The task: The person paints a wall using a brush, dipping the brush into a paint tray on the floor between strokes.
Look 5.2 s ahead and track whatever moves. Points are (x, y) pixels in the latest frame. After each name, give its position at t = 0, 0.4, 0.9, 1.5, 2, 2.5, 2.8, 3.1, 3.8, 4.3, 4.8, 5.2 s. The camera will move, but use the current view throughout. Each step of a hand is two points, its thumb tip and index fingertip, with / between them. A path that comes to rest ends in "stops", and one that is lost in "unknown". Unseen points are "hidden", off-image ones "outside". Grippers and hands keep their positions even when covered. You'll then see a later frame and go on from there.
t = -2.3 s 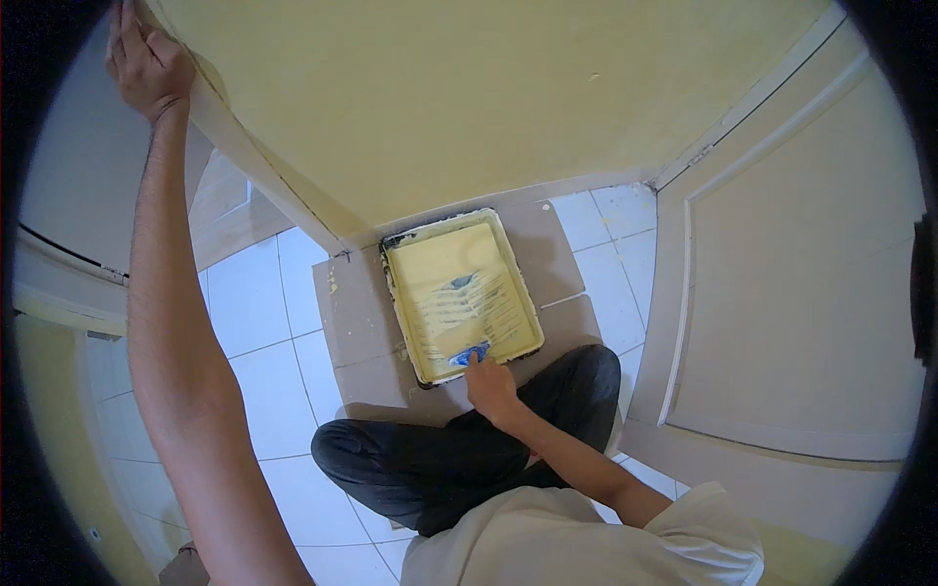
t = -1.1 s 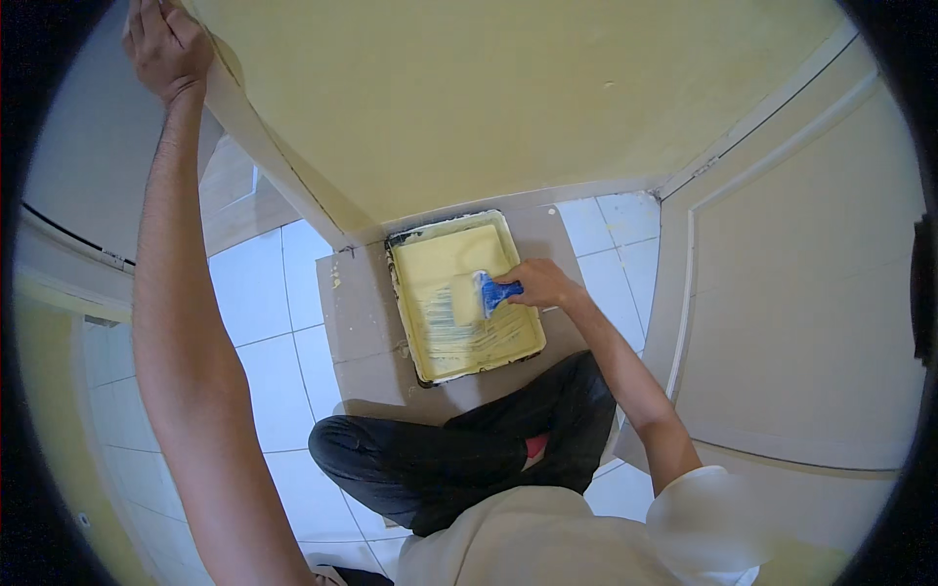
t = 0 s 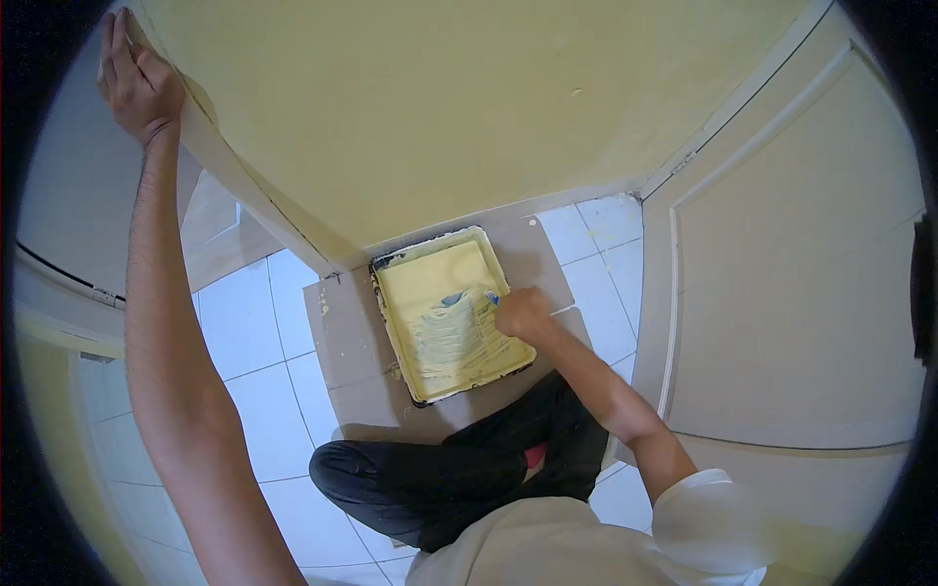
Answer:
wide paintbrush with blue handle: (485, 297) (473, 317) (469, 336) (464, 351) (508, 268) hidden hidden hidden hidden outside hidden hidden
right hand: (507, 317)/(511, 317) (468, 350)/(473, 348) (485, 366)/(488, 349) (476, 388)/(482, 367) (537, 290)/(535, 288) unknown

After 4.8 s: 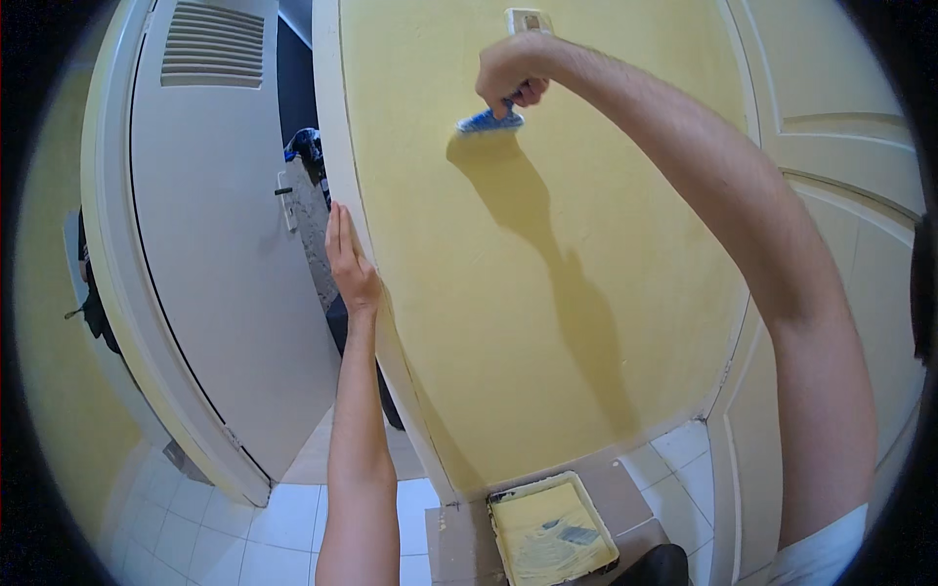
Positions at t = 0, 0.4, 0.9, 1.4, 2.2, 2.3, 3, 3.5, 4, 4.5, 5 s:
wide paintbrush with blue handle: (491, 122) (481, 21) (476, 44) (480, 62) (511, 382) (506, 405) (459, 271) (420, 156) (450, 308) (497, 455) (480, 403)
right hand: (506, 120)/(517, 103) (484, 23)/(496, 29) (491, 75)/(491, 69) (487, 98)/(488, 92) (530, 415)/(527, 386) (531, 408)/(532, 394) (381, 75)/(387, 75) (429, 207)/(429, 163) (472, 365)/(465, 318) (512, 485)/(504, 459) (499, 401)/(507, 402)

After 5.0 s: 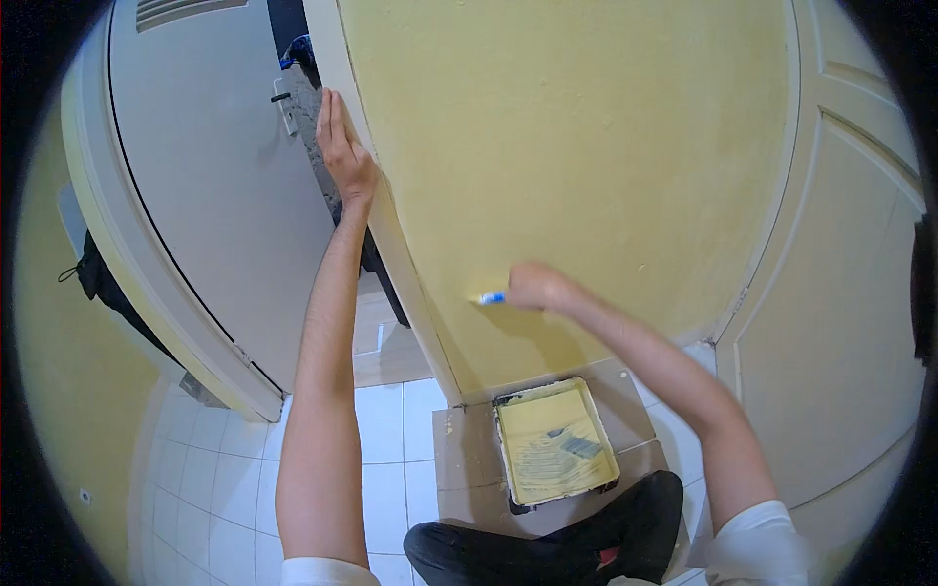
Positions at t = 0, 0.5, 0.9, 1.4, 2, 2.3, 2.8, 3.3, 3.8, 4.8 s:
wide paintbrush with blue handle: (491, 299) (431, 1) (447, 10) (490, 143) (519, 302) (489, 186) outside outside (402, 26) (495, 159)
right hand: (511, 297)/(520, 298) (480, 14)/(491, 25) (470, 30)/(484, 38) (511, 197)/(511, 154) (542, 298)/(549, 296) (506, 175)/(526, 172) outside outside (418, 84)/(415, 33) (523, 212)/(523, 188)

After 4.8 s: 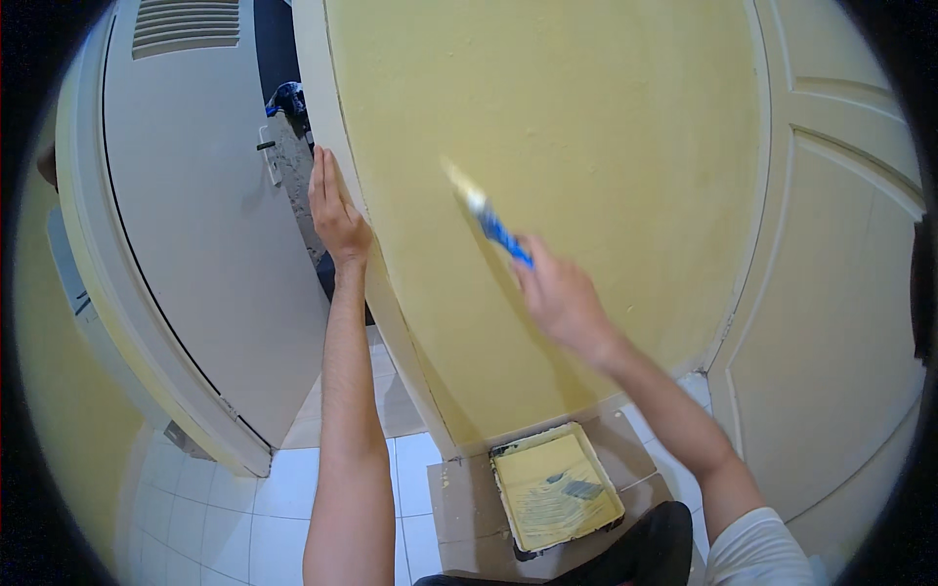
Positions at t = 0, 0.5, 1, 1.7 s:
wide paintbrush with blue handle: (484, 214) outside (393, 116) (535, 424)
right hand: (514, 266)/(512, 242) (361, 12)/(356, 40) (400, 150)/(390, 184) (548, 445)/(542, 461)

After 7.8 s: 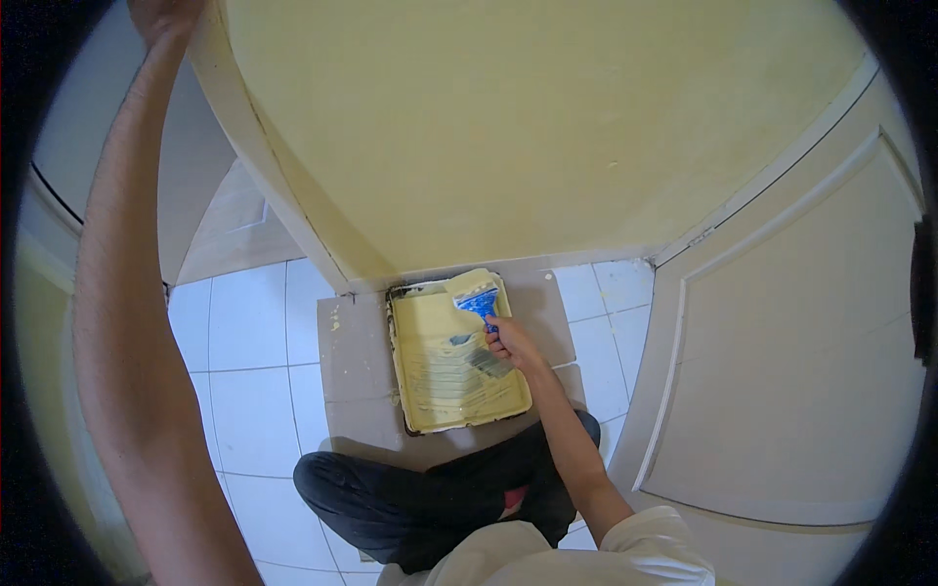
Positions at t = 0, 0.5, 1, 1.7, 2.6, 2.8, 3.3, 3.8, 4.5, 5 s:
wide paintbrush with blue handle: (478, 299) (534, 216) (489, 299) (706, 12) (554, 242) (604, 181) hidden hidden (515, 191) (527, 177)
right hand: (488, 311)/(489, 324) (539, 254)/(529, 282) (495, 314)/(491, 334) (713, 75)/(685, 112) (566, 262)/(561, 283) (625, 203)/(625, 222) unknown

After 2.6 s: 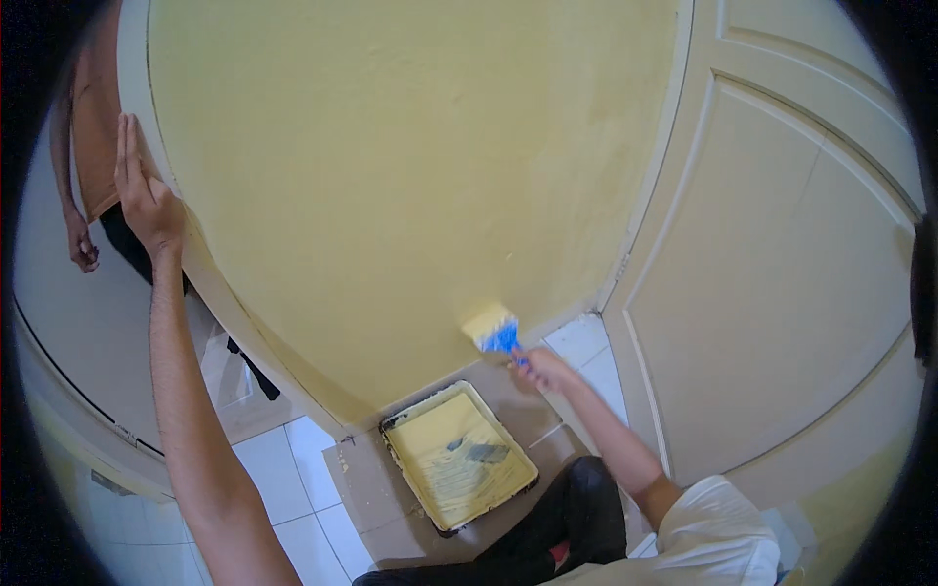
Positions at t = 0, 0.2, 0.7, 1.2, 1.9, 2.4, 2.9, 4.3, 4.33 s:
wide paintbrush with blue handle: (498, 335) (512, 273) (551, 16) outside (448, 309) (453, 296) outside (510, 234) (508, 214)
right hand: (514, 347)/(517, 365) (535, 281)/(541, 296) (592, 49)/(598, 79) outside/(470, 22) (466, 335)/(462, 355) (472, 297)/(465, 305) outside (534, 234)/(536, 242) (539, 210)/(542, 220)

